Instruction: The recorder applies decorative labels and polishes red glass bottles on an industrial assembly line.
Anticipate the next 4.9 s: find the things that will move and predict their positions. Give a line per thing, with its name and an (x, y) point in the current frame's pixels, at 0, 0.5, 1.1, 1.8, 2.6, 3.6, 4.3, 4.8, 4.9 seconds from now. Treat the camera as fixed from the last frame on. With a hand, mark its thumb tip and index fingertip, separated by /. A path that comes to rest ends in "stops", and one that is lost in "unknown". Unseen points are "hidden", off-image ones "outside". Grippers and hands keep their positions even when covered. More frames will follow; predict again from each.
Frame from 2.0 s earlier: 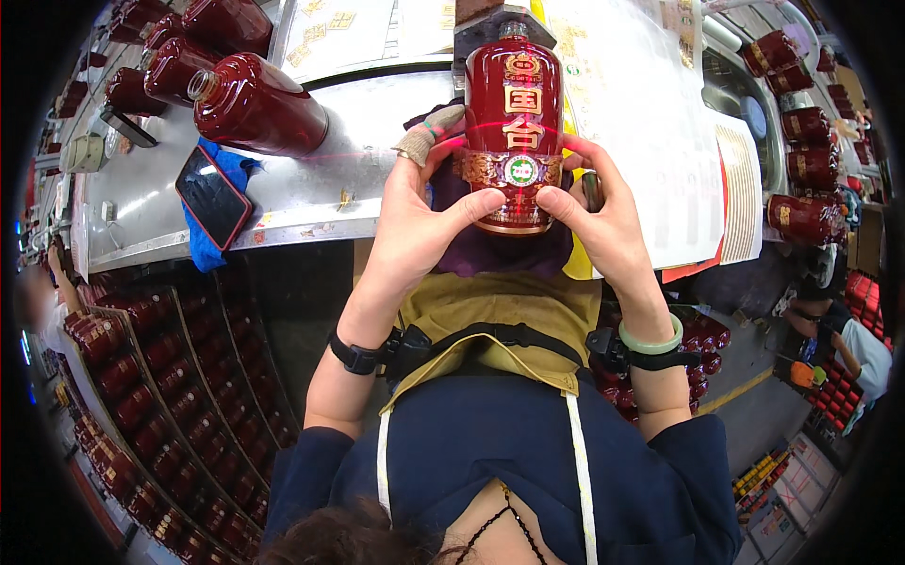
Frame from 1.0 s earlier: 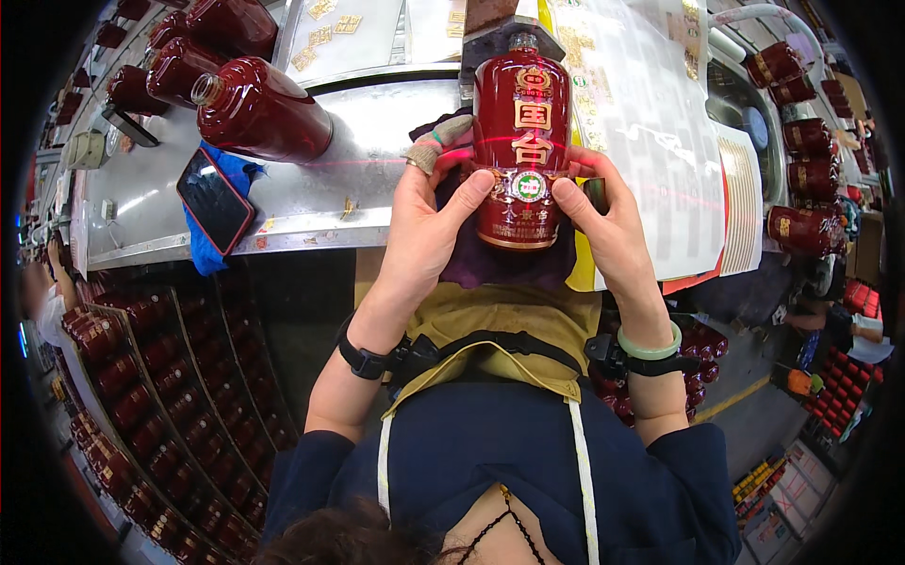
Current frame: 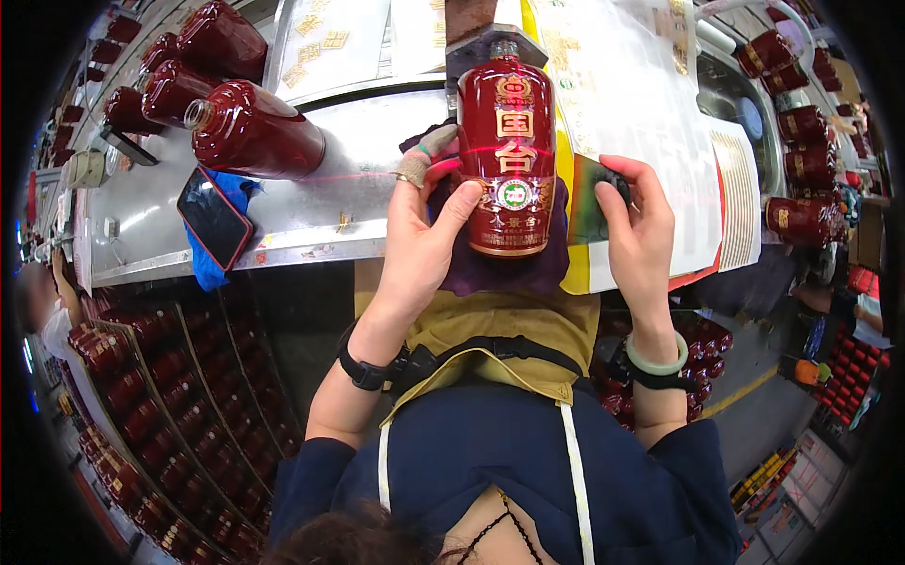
dark green scraper card: (600, 195) (601, 211) (576, 216) (596, 197) (580, 201) (563, 191) (582, 200) (574, 194) (573, 194)
left hand: (477, 184)/(451, 134) (509, 275)/(467, 170) (530, 295)/(485, 200) (500, 238)/(464, 158) (498, 237)/(475, 178) (503, 231)/(449, 135) (527, 213)/(455, 126) (513, 192)/(460, 128) (515, 189)/(460, 126)
right hand: (597, 184)/(599, 163) (566, 217)/(585, 159) (498, 252)/(563, 134) (548, 192)/(557, 150) (526, 197)/(538, 155) (571, 176)/(572, 157) (556, 187)/(562, 170) (532, 192)/(544, 175) (532, 191)/(545, 173)

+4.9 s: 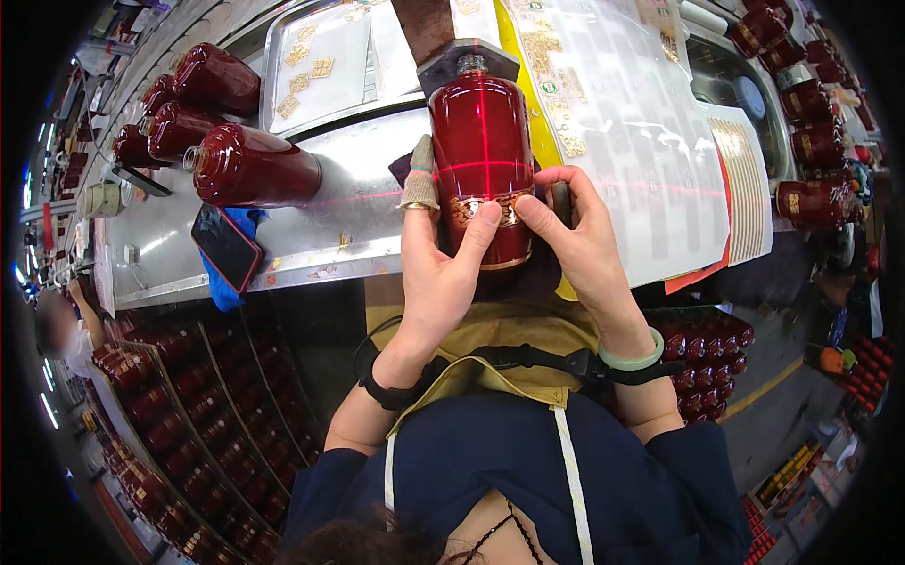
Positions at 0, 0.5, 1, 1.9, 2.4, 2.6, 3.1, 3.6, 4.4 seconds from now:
dark green scraper card: (560, 202) (560, 211) (534, 220) (479, 206) (498, 222) (544, 180) (514, 240) (584, 203) (558, 218)
left hand: (495, 204)/(441, 145) (497, 208)/(437, 147) (503, 246)/(475, 187) (499, 250)/(426, 173) (500, 253)/(424, 165) (501, 250)/(426, 158) (487, 255)/(444, 167) (479, 222)/(439, 150) (475, 229)/(440, 157)
right hand: (515, 203)/(532, 183) (564, 194)/(560, 171) (531, 208)/(542, 184) (512, 225)/(499, 213) (527, 237)/(509, 232) (549, 210)/(533, 196) (537, 262)/(520, 253) (590, 198)/(598, 175) (513, 233)/(546, 187)

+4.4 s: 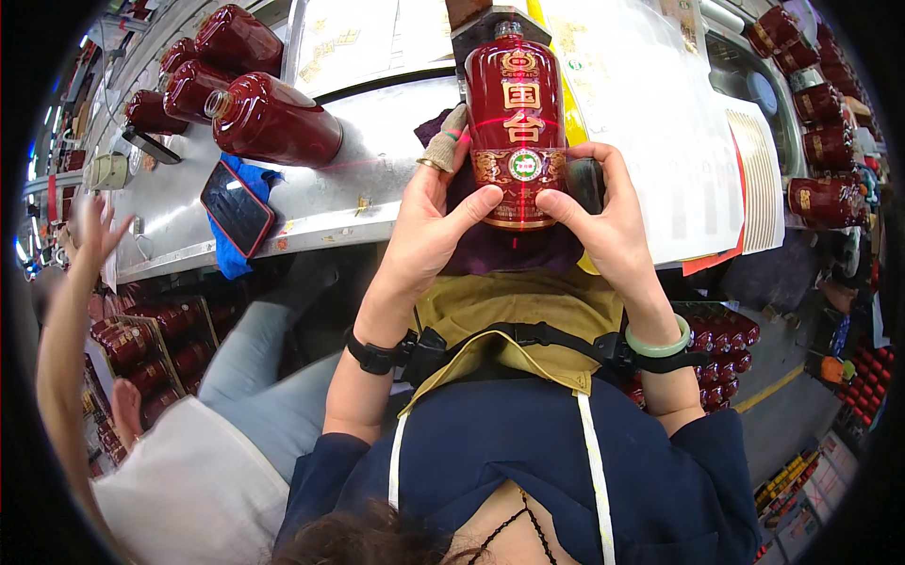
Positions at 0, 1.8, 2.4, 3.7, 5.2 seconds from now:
dark green scraper card: (584, 184) (610, 162) (606, 168) (562, 150) (512, 177)
left hand: (502, 187)/(467, 119) (489, 189)/(456, 134) (508, 196)/(460, 123) (525, 215)/(461, 131) (507, 215)/(458, 146)
right hand: (540, 194)/(572, 154) (623, 155)/(625, 134) (617, 158)/(619, 134) (594, 177)/(568, 158) (535, 177)/(529, 157)

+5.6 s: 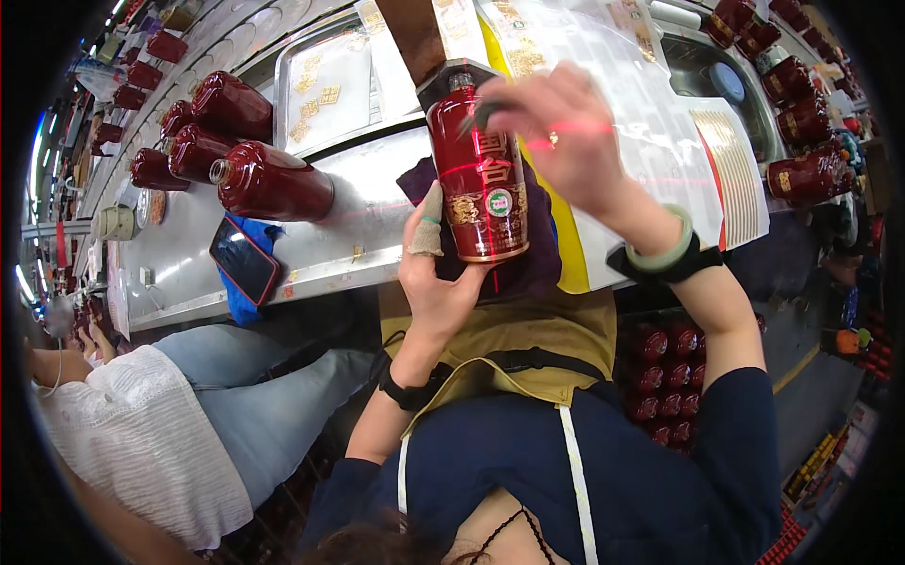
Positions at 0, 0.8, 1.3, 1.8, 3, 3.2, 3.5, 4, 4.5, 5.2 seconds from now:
dark green scraper card: (488, 114) (567, 119) (508, 198) (512, 168) (488, 251) (502, 220) (577, 147) (492, 205) (587, 207) (537, 275)
left hand: (489, 249)/(441, 187) (518, 263)/(482, 196) (499, 253)/(450, 192) (486, 254)/(445, 195) (488, 249)/(440, 188) (487, 250)/(443, 188) (490, 244)/(498, 195) (494, 254)/(446, 191) (394, 91)/(351, 92) (368, 108)/(370, 82)
right hand: (499, 124)/(490, 114) (565, 118)/(568, 98) (529, 219)/(514, 217) (538, 176)/(522, 163) (521, 260)/(500, 254) (525, 249)/(504, 246) (570, 156)/(577, 134) (513, 241)/(493, 228) (577, 204)/(571, 174) (524, 259)/(500, 227)

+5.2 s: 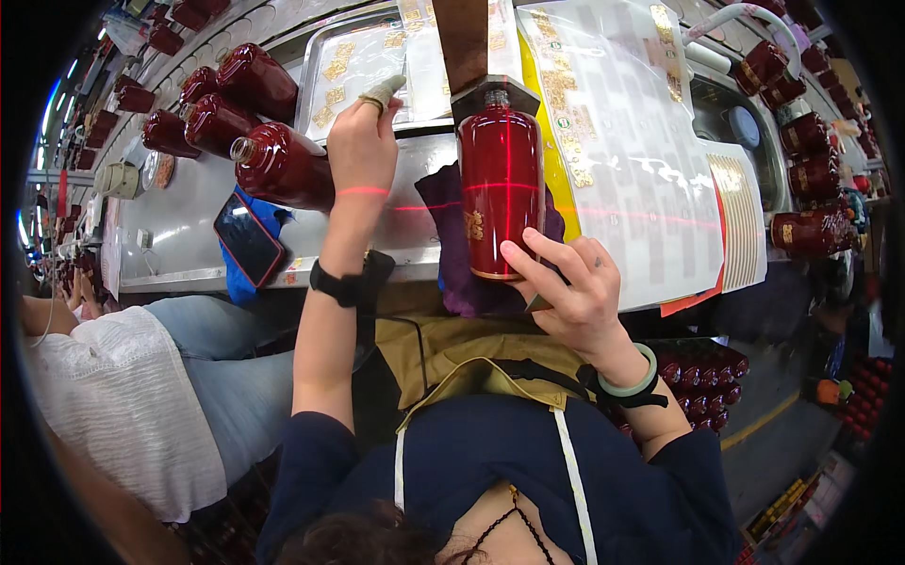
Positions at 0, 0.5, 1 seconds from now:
dark green scraper card: (543, 298) (593, 186) (568, 179)
left hand: (397, 107)/(402, 81) (480, 194)/(493, 149) (493, 174)/(473, 135)
right hand: (531, 280)/(515, 248) (551, 174)/(556, 147) (518, 171)/(539, 129)

